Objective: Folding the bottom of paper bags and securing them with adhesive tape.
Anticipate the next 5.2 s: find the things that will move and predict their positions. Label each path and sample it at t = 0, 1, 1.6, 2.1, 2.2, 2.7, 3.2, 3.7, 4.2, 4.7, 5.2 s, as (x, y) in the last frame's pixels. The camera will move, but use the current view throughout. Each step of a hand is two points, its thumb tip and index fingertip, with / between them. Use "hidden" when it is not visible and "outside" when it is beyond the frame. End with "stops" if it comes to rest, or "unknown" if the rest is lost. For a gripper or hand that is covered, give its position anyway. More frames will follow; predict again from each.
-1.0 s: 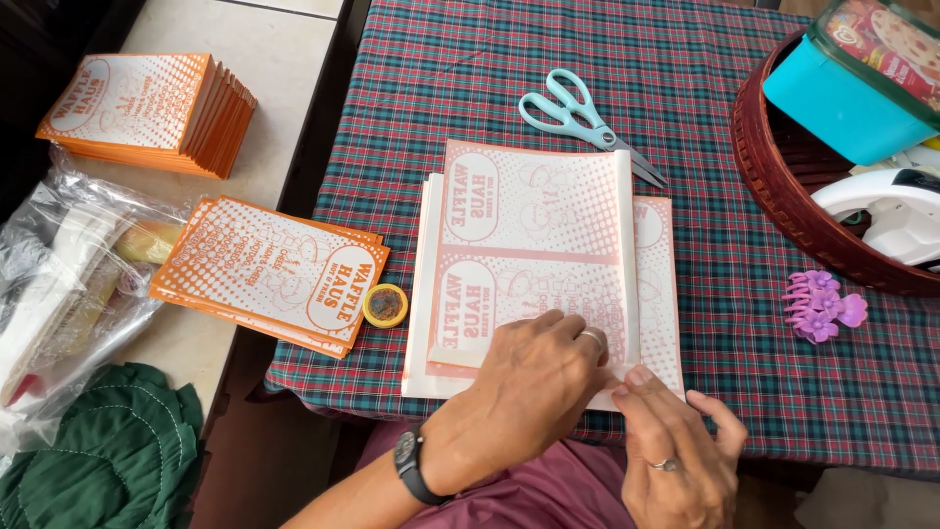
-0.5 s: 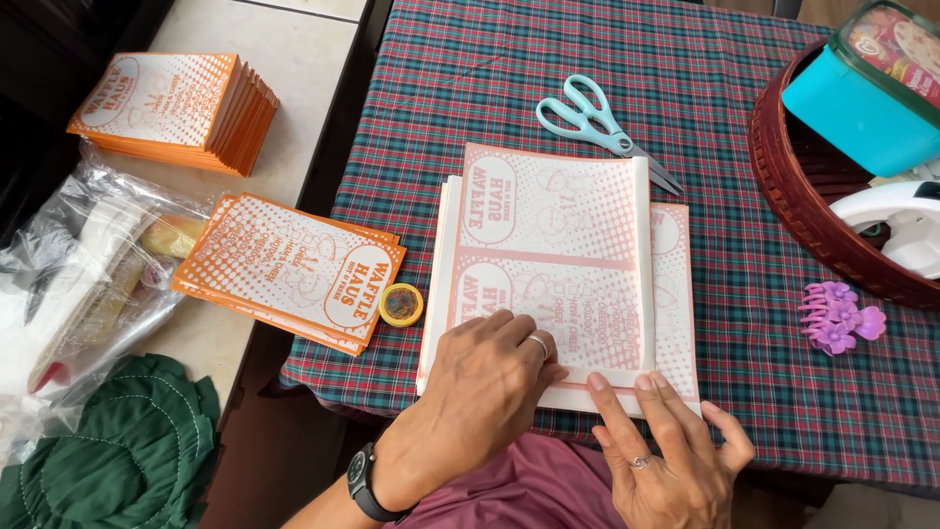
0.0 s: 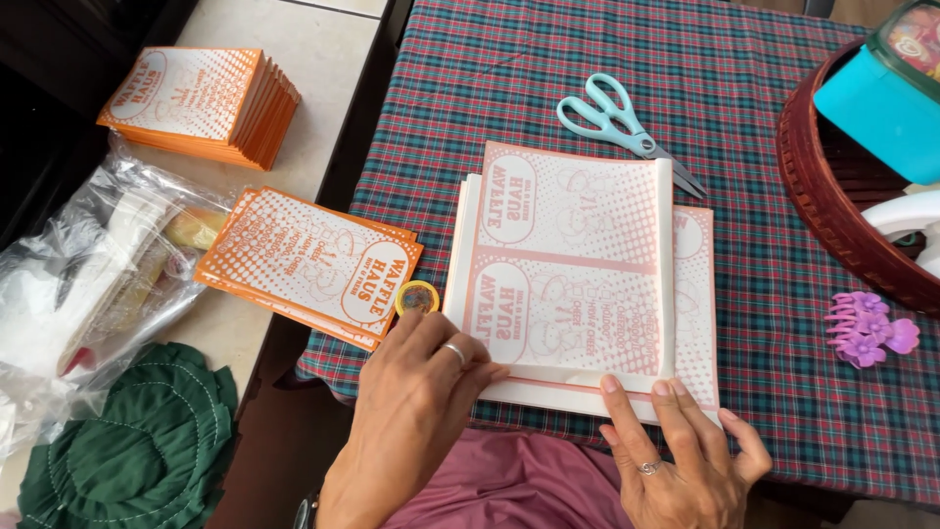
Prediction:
yellow tape roll: (417, 298) (417, 298) (417, 298) (417, 298) (417, 298) hidden hidden hidden hidden (445, 367) (442, 367)
left hand: (505, 363)/(478, 362) (484, 358)/(464, 371) (495, 405)/(511, 366) (530, 400)/(509, 379) (471, 363)/(474, 356) (411, 322)/(433, 299) (578, 452)/(596, 394) (469, 400)/(478, 356) (500, 416)/(511, 369) (465, 386)/(461, 344) (446, 372)/(436, 331)
right hand: (606, 423)/(610, 385) (617, 417)/(613, 386) (617, 422)/(613, 384) (619, 423)/(597, 387) (615, 419)/(597, 387) (614, 416)/(599, 392) (619, 429)/(609, 400) (627, 420)/(604, 392) (672, 430)/(664, 388) (687, 434)/(665, 385) (689, 433)/(664, 385)

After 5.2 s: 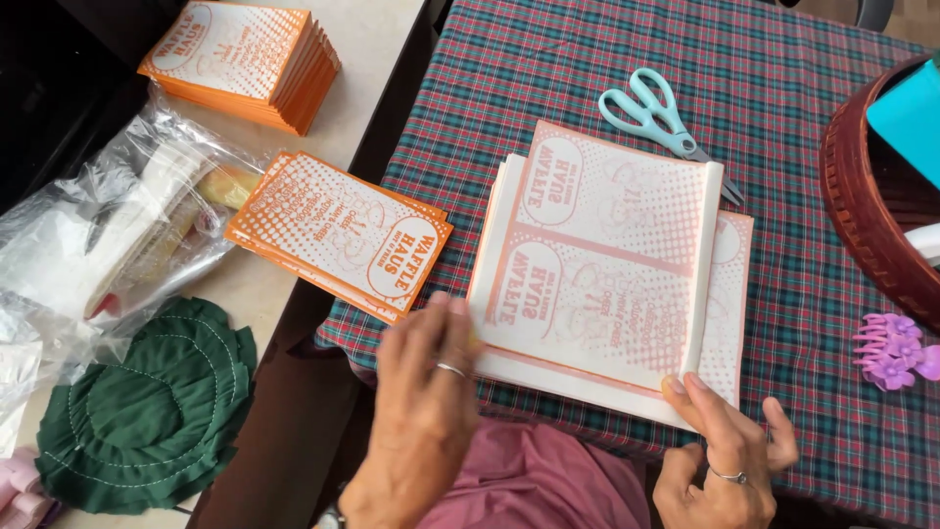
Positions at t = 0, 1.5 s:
yellow tape roll: (472, 345) (778, 421)
printed Waffle Haus paper sheet: (605, 250) (595, 272)
left hand: (473, 352)/(468, 309) (611, 423)/(584, 391)
right hand: (710, 437)/(691, 386) (744, 407)/(769, 408)

